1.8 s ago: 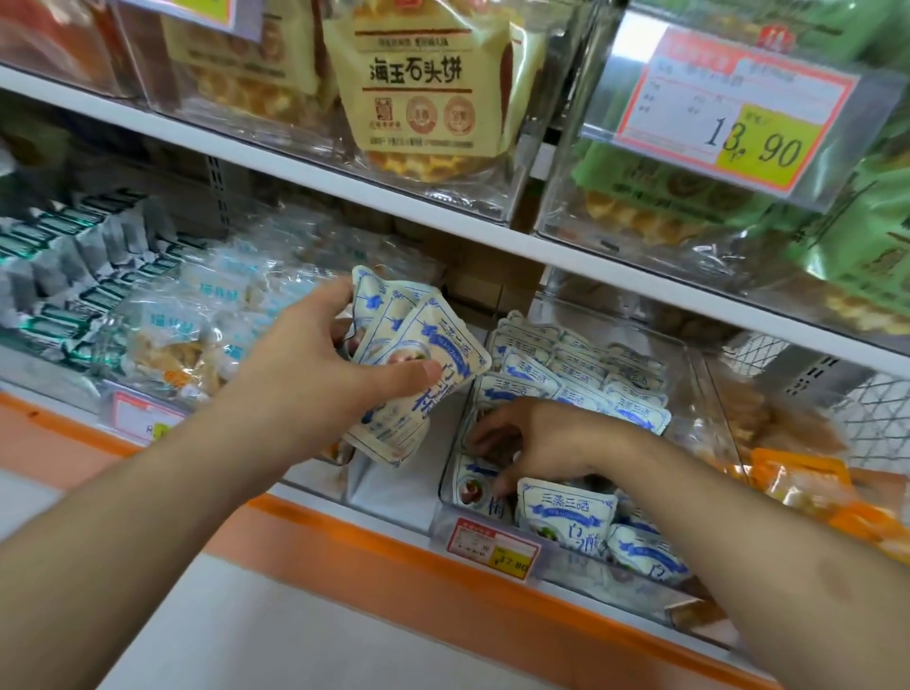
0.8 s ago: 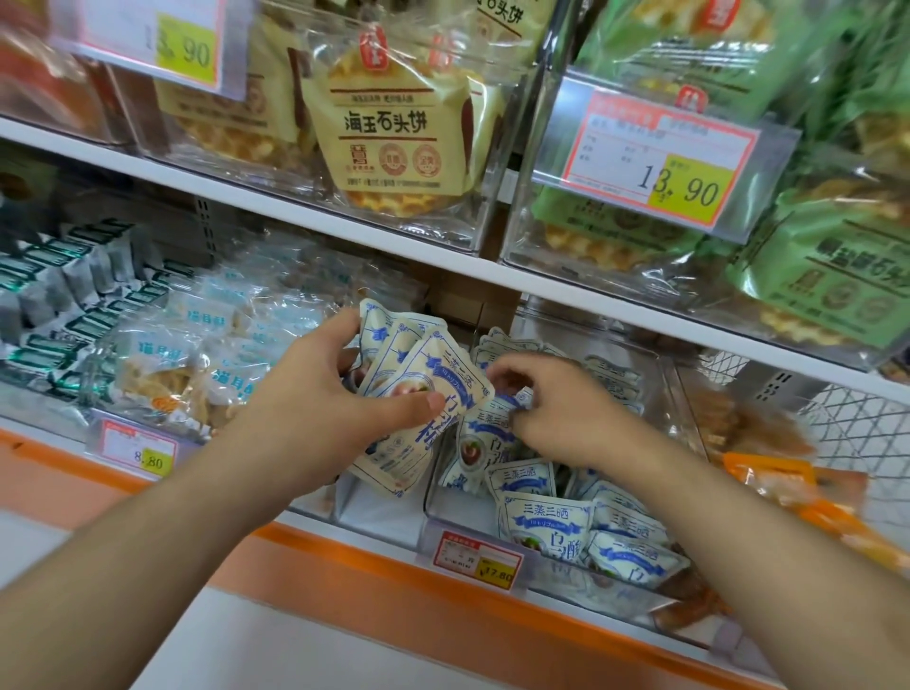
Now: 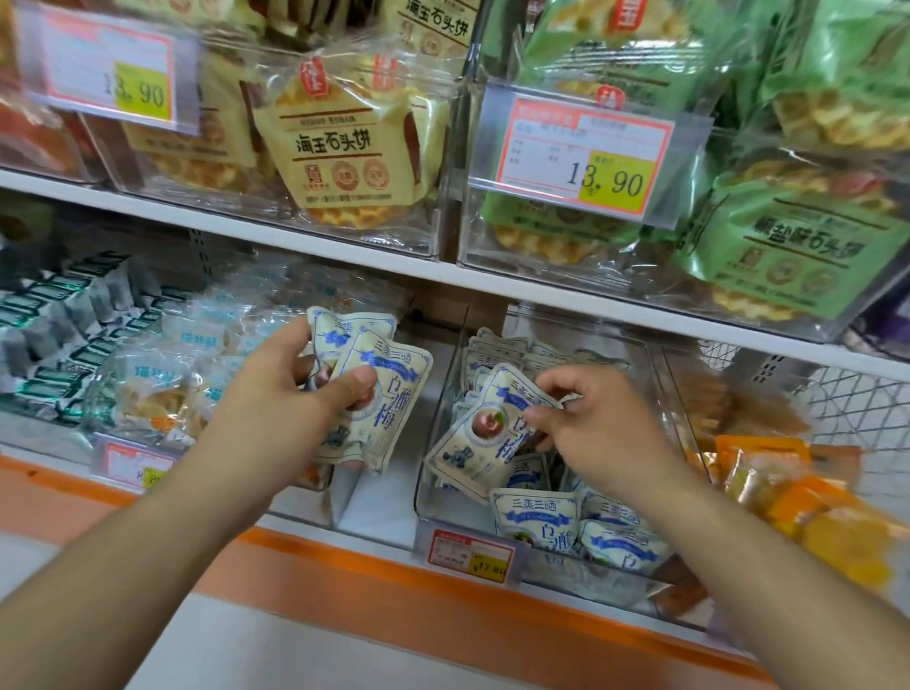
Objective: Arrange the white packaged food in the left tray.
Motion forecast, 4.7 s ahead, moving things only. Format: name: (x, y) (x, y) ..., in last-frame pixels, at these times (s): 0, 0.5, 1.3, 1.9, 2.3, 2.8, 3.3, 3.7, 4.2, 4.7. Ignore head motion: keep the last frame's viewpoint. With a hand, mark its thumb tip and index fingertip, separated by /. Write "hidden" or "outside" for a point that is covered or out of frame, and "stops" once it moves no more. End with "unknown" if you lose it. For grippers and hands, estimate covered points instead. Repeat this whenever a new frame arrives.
bunch of white and blue snack packets: (370, 390) (398, 407) (388, 392) (493, 438) (500, 438) hidden hidden hidden hidden hidden
white and blue plum packet: (491, 430) (462, 477) (487, 447) (538, 518) (562, 524) (559, 531) (559, 531) (556, 493) (546, 488) (541, 476)
white and blue plum packet: hidden hidden hidden hidden hidden hidden hidden hidden (616, 446) (642, 421)
left hand: (368, 368)/(366, 339) (404, 387)/(404, 359) (396, 364)/(409, 345) (493, 438)/(487, 416) (496, 499)/(488, 468) (539, 506)/(533, 498) (553, 533)/(539, 506) (535, 468)/(525, 468) (532, 448)/(533, 438) (527, 435)/(525, 443)
right hand: (527, 408)/(528, 413) (475, 449)/(477, 442) (505, 439)/(517, 421) (541, 513)/(557, 493) (559, 526)/(586, 512) (571, 427)/(554, 426) (555, 490)/(553, 478) (588, 426)/(578, 429) (615, 462)/(614, 415) (658, 406)/(657, 378)

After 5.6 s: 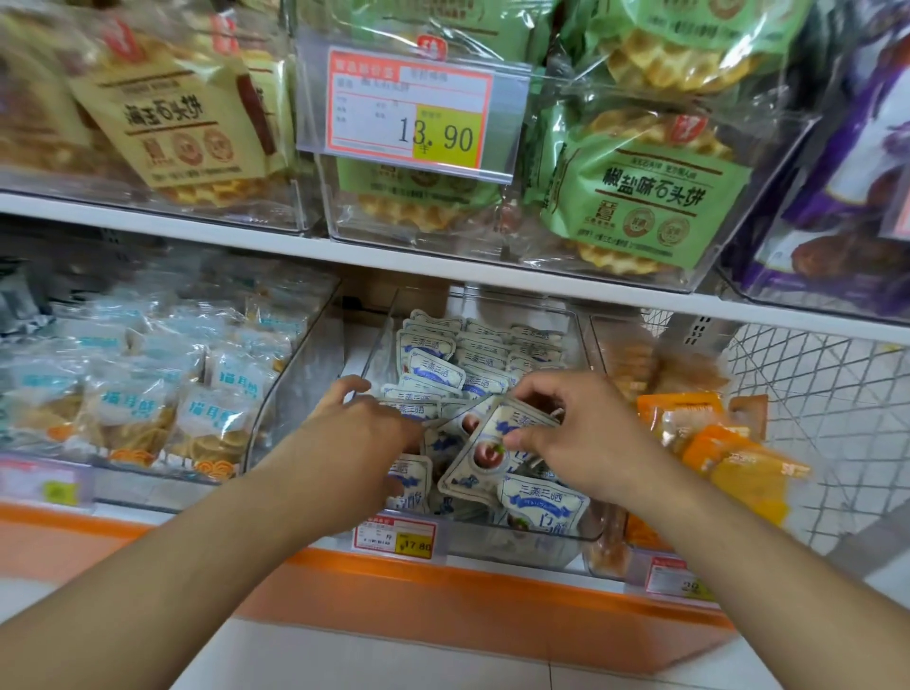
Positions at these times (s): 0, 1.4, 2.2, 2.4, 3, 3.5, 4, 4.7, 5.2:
white and blue plum packet: (495, 448) (483, 476) (470, 492) stops
left hand: (416, 476)/(426, 435) (475, 466)/(460, 406) (462, 471)/(471, 454) (456, 448)/(462, 409) (400, 401)/(398, 338) (400, 398)/(399, 352) (402, 399)/(388, 335) (401, 404)/(396, 334) (410, 397)/(392, 322)
right hand: (498, 438)/(504, 418) (507, 411)/(498, 424) (548, 494)/(569, 480) (531, 448)/(538, 443) (424, 373)/(408, 362) (449, 343)/(431, 337) (482, 398)/(478, 372) (476, 384)/(489, 372) (530, 390)/(521, 352)

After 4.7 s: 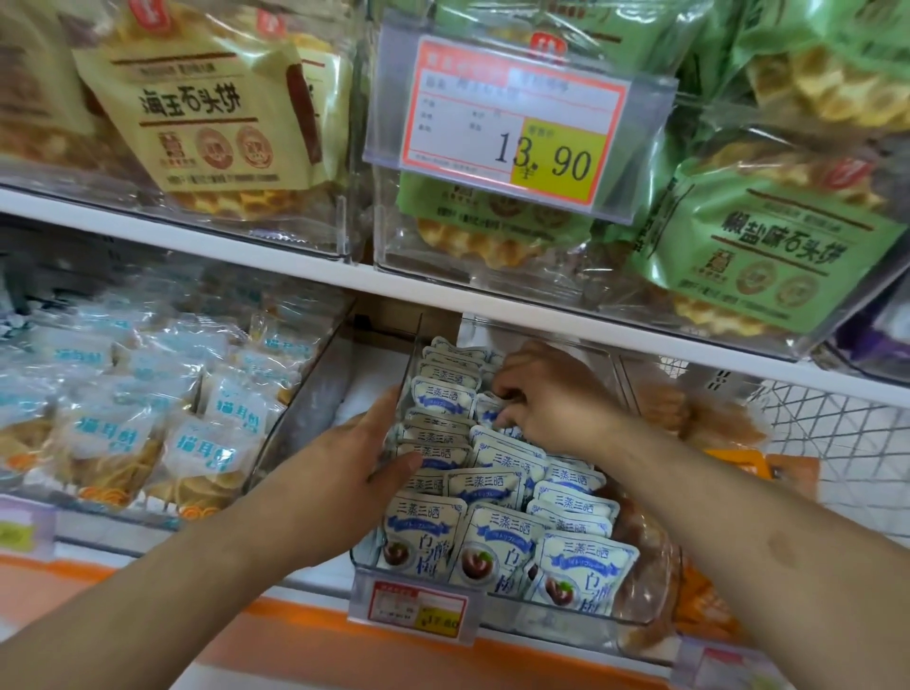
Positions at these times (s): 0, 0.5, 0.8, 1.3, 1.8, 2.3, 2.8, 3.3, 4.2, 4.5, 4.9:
left hand: (423, 450)/(421, 369) (434, 443)/(417, 354) (531, 481)/(533, 412) (505, 504)/(516, 455) (483, 487)/(510, 465) (508, 481)/(522, 426) (500, 425)/(494, 398) (514, 497)/(517, 449) (491, 521)/(509, 498) stops
right hand: (497, 424)/(513, 412) (560, 437)/(550, 393) (572, 472)/(550, 444) (587, 475)/(580, 460) (582, 481)/(587, 471) (586, 459)/(570, 411) (600, 467)/(576, 442) (560, 494)/(571, 475) (570, 534)/(607, 531) (549, 472)/(528, 447) (545, 454)/(524, 447)

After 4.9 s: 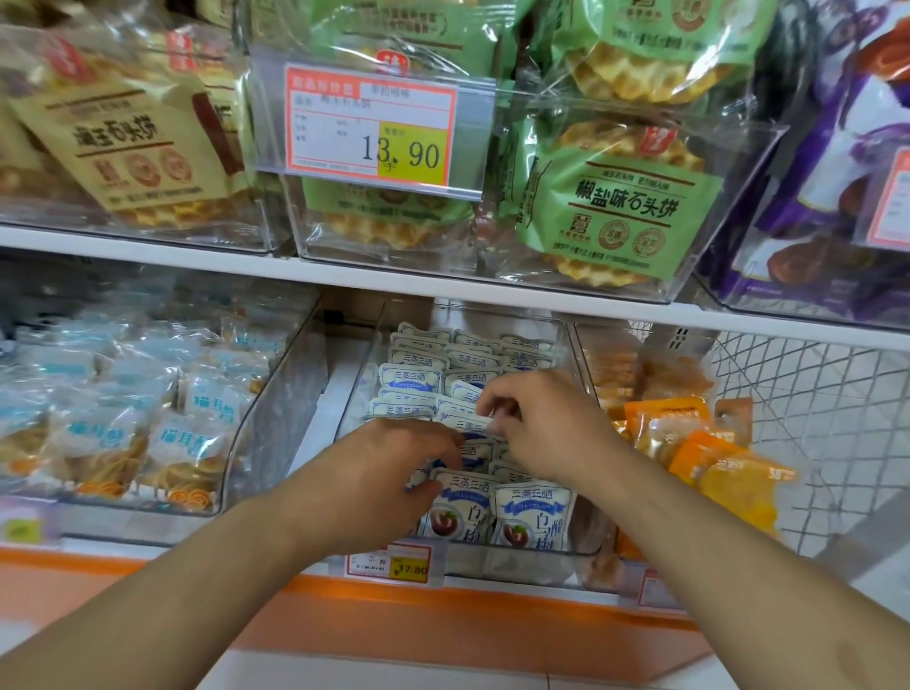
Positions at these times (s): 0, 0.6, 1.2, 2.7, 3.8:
white and blue plum packet: hidden hidden hidden (534, 394) (503, 383)
left hand: (445, 475)/(467, 459) (437, 469)/(473, 434) (452, 466)/(460, 399) (486, 461)/(490, 399) (463, 469)/(480, 406)
right hand: (501, 418)/(481, 413) (493, 407)/(473, 393) (519, 417)/(468, 388) (529, 484)/(552, 492) (536, 359)/(540, 364)

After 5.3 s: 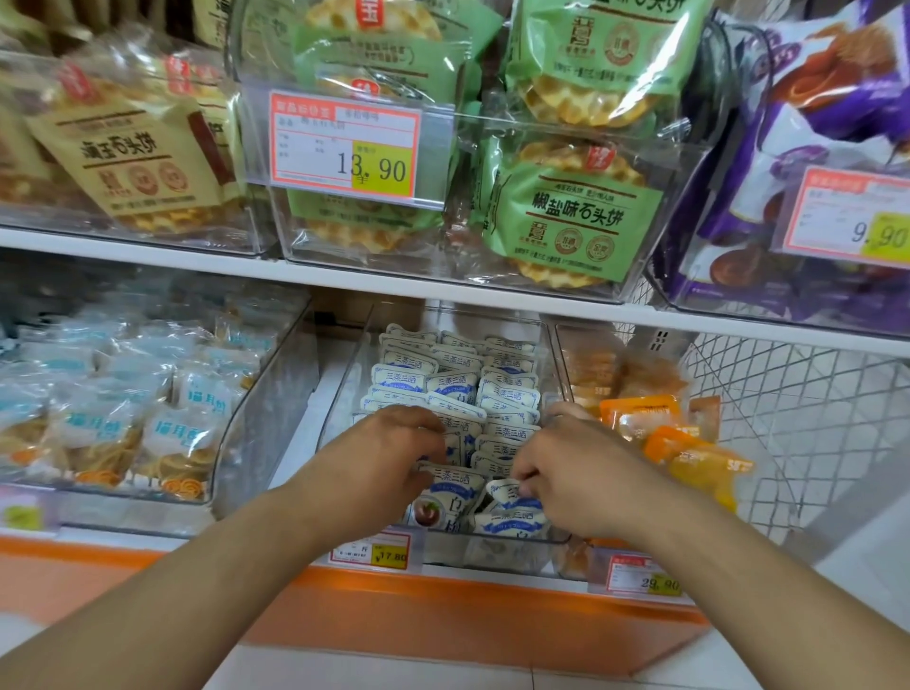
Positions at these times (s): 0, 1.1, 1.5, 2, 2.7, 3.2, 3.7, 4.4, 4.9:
left hand: (436, 470)/(454, 449) (516, 510)/(529, 487) (506, 503)/(490, 422) (485, 513)/(488, 477) (417, 491)/(405, 481) (418, 494)/(431, 455) (428, 481)/(439, 446) (437, 486)/(449, 461) (458, 469)/(461, 406)
right hand: (531, 481)/(550, 501) (528, 446)/(519, 446) (543, 470)/(534, 470) (517, 476)/(514, 468) (517, 493)/(532, 488) (474, 442)/(433, 417) (468, 444)/(469, 430) (467, 435)/(455, 418) (479, 377)/(459, 351)

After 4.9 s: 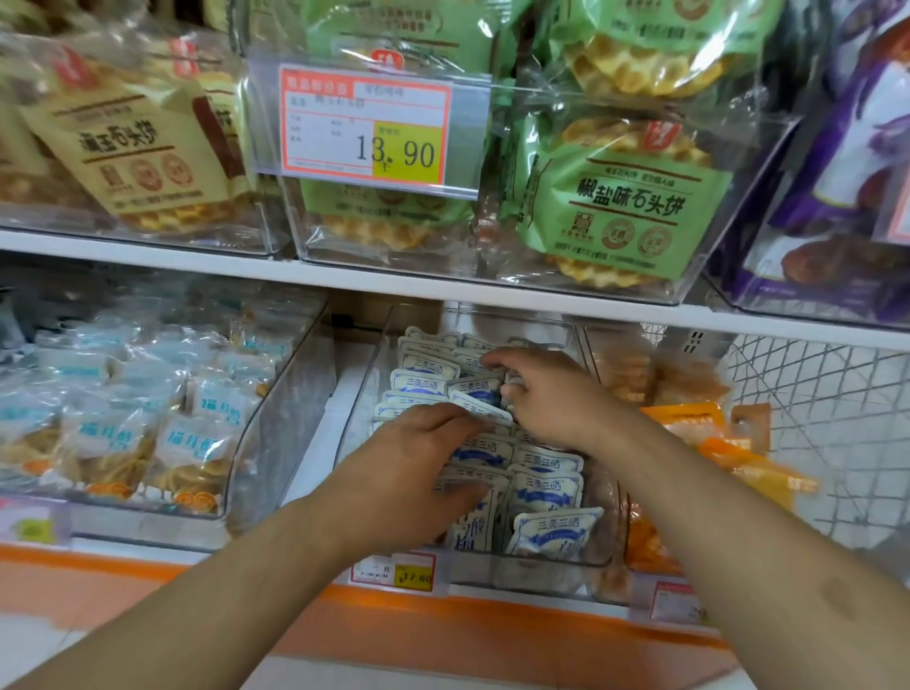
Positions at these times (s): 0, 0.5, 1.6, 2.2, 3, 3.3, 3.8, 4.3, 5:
white and blue plum packet: (476, 390) (479, 367) (427, 439) (391, 507) hidden hidden hidden hidden hidden
left hand: (485, 483)/(487, 414) (491, 496)/(496, 407) (395, 475)/(396, 421) (367, 494)/(366, 387) (462, 523)/(470, 466) (466, 529)/(458, 476) (475, 499)/(466, 449) (467, 471)/(463, 445) (467, 490)/(471, 479)
right hand: (505, 383)/(483, 355) (499, 346)/(496, 355) (439, 436)/(442, 424) (395, 498)/(383, 490) (500, 451)/(478, 431) (515, 447)/(488, 439) (493, 426)/(478, 393) (538, 512)/(556, 489) (547, 503)/(552, 491)

